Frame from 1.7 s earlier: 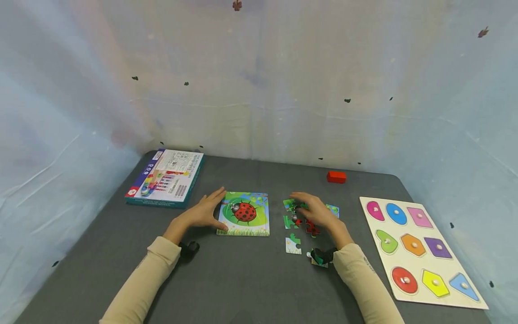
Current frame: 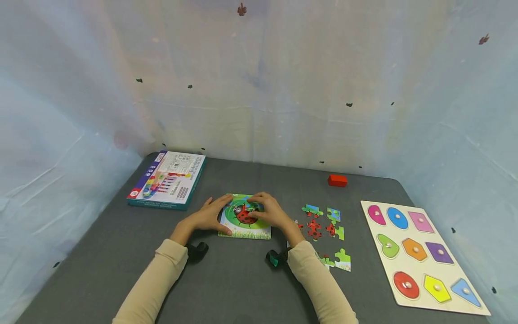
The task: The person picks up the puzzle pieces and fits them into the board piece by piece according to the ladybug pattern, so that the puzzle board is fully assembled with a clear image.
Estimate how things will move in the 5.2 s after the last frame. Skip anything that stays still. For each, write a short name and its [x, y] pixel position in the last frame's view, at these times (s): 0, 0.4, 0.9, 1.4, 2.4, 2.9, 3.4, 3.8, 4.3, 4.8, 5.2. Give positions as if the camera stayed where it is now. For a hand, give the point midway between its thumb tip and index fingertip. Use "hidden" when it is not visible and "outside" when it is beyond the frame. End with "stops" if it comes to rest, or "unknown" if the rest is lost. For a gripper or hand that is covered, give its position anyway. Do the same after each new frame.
green leaf corner puzzle piece: [252, 204] [240, 203] [235, 201] stops
blue and green edge puzzle piece: [312, 211] [312, 211] [312, 211] [312, 211] [312, 211] [312, 211] [310, 209] [280, 203] [250, 202] [247, 202] [246, 202]
right hand: [245, 209] [232, 206] [228, 203] [232, 204] [283, 207] [314, 212] [309, 212] [279, 207] [250, 208] [245, 207] [245, 208]

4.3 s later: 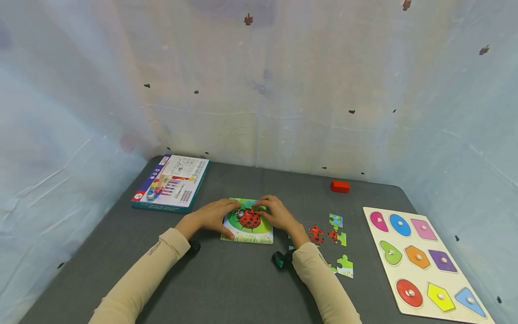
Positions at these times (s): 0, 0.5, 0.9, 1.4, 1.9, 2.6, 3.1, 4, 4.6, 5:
blue sky corner puzzle piece: [336, 221] [336, 221] [336, 221] [336, 221] [336, 221] [335, 221] [312, 209] [267, 209] stops
left hand: [235, 222] [236, 223] [237, 223] [242, 225] [241, 226] [241, 226] [241, 226] [242, 226] [252, 226] [252, 225]
right hand: [252, 211] [248, 211] [248, 211] [248, 211] [289, 204] [334, 222] [310, 211] [261, 213] stops

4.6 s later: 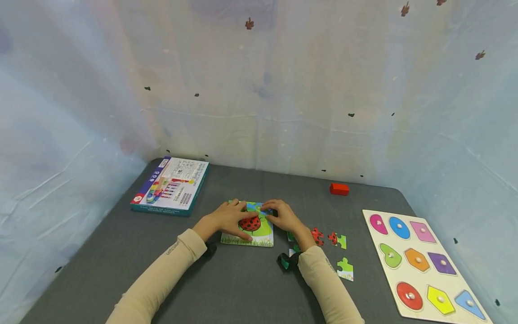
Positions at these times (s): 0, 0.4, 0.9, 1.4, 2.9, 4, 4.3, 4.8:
ladybug head puzzle piece: [291, 237] [291, 237] [291, 237] [291, 237] [287, 230] [236, 221] stops
left hand: [252, 228] [252, 228] [252, 227] [250, 226] [228, 227] stops
right hand: [260, 214] [260, 214] [260, 214] [271, 211] [286, 232] [232, 224] stops

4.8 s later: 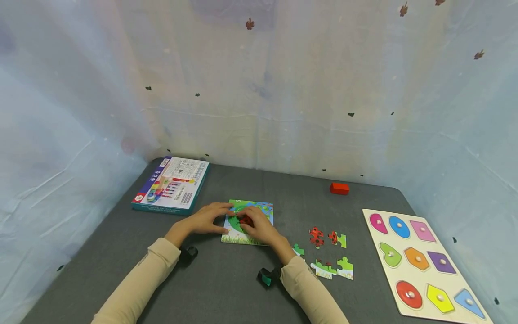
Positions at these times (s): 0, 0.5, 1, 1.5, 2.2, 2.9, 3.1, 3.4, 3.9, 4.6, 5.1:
red spotted ladybug body puzzle piece: [316, 236] [316, 236] [316, 236] [316, 237] [313, 234] [266, 221] [255, 220] [251, 220] stops
right hand: [235, 222] [250, 218] [298, 228] [316, 240] [313, 236] [265, 224] [254, 224] [248, 223] [247, 223] [247, 223] [278, 217]

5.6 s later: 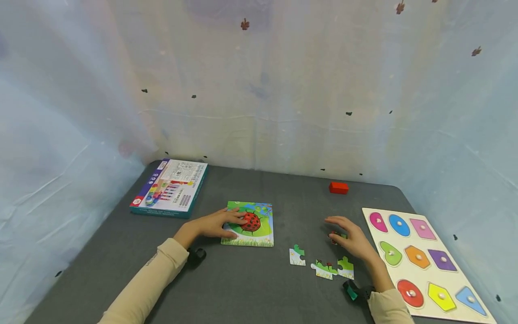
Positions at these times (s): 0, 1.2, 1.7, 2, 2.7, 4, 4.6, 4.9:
red and green edge puzzle piece: [338, 238] [319, 225] [272, 222] [263, 223] stops
right hand: [325, 229] [316, 228] [269, 226] [259, 227] [257, 226] [258, 226] [259, 227] [274, 233]

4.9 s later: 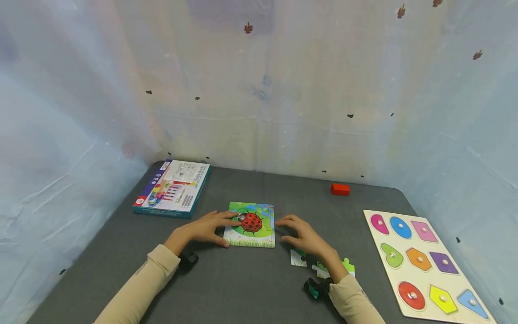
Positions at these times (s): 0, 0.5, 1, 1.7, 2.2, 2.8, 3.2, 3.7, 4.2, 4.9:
white and green corner puzzle piece: [298, 257] [298, 256] [295, 254] [248, 237] [234, 235] stops
right hand: [276, 234] [294, 258] [291, 257] [244, 241] [232, 236] [230, 236] [230, 236] [231, 237] [266, 232] [316, 265]

